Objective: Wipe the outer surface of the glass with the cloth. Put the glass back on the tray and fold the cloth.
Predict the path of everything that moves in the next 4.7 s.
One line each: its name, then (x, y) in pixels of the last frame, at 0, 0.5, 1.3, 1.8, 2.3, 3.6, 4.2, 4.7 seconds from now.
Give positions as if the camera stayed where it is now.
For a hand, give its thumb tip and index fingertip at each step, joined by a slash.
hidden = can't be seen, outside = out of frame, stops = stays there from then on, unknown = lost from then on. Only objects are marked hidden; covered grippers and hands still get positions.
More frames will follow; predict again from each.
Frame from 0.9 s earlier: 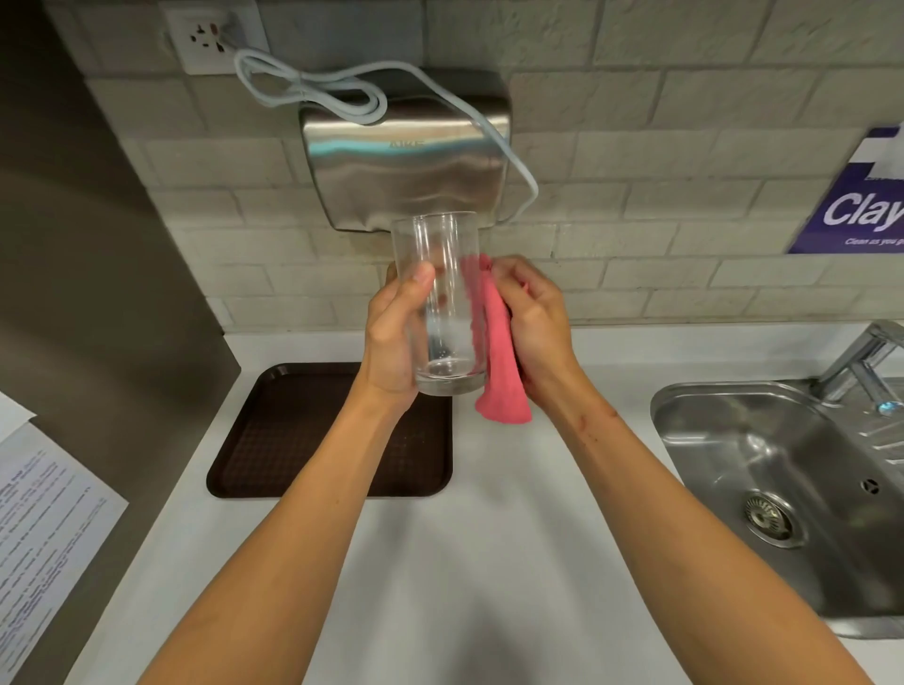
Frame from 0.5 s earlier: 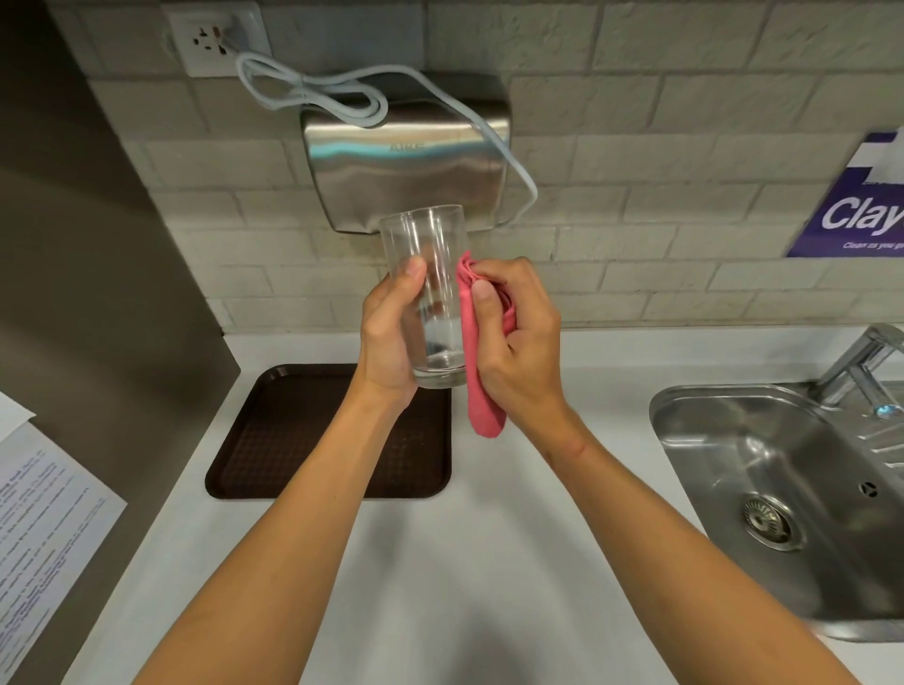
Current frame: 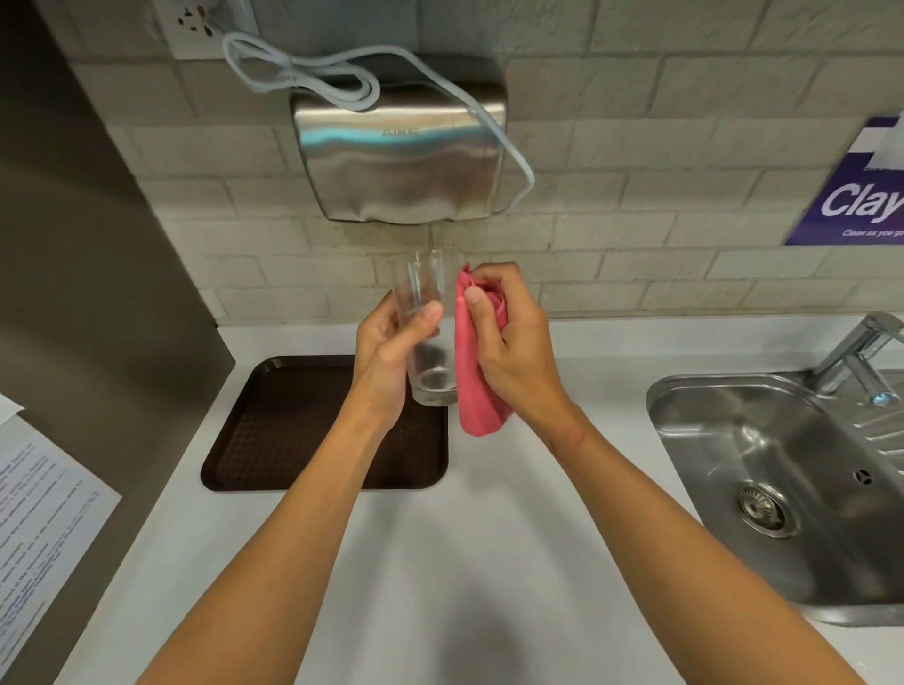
clear drinking glass: (431, 328) (408, 403) (398, 420) stops
pink cloth: (476, 353) (515, 384) (508, 398) (502, 400) (495, 389) (510, 468) (508, 451) (504, 417)
left hand: (437, 312)/(434, 292) (422, 415)/(399, 379) (415, 436)/(388, 402) (486, 363)/(475, 337) (477, 335)/(480, 328) (480, 447)/(476, 443) (504, 463)/(492, 431) (499, 429)/(489, 401)
right hand: (472, 290)/(464, 283) (517, 323)/(507, 324) (509, 336)/(499, 339) (499, 331)/(488, 340) (505, 376)/(501, 359) (539, 435)/(541, 446) (516, 462)/(519, 441) (508, 430)/(516, 407)

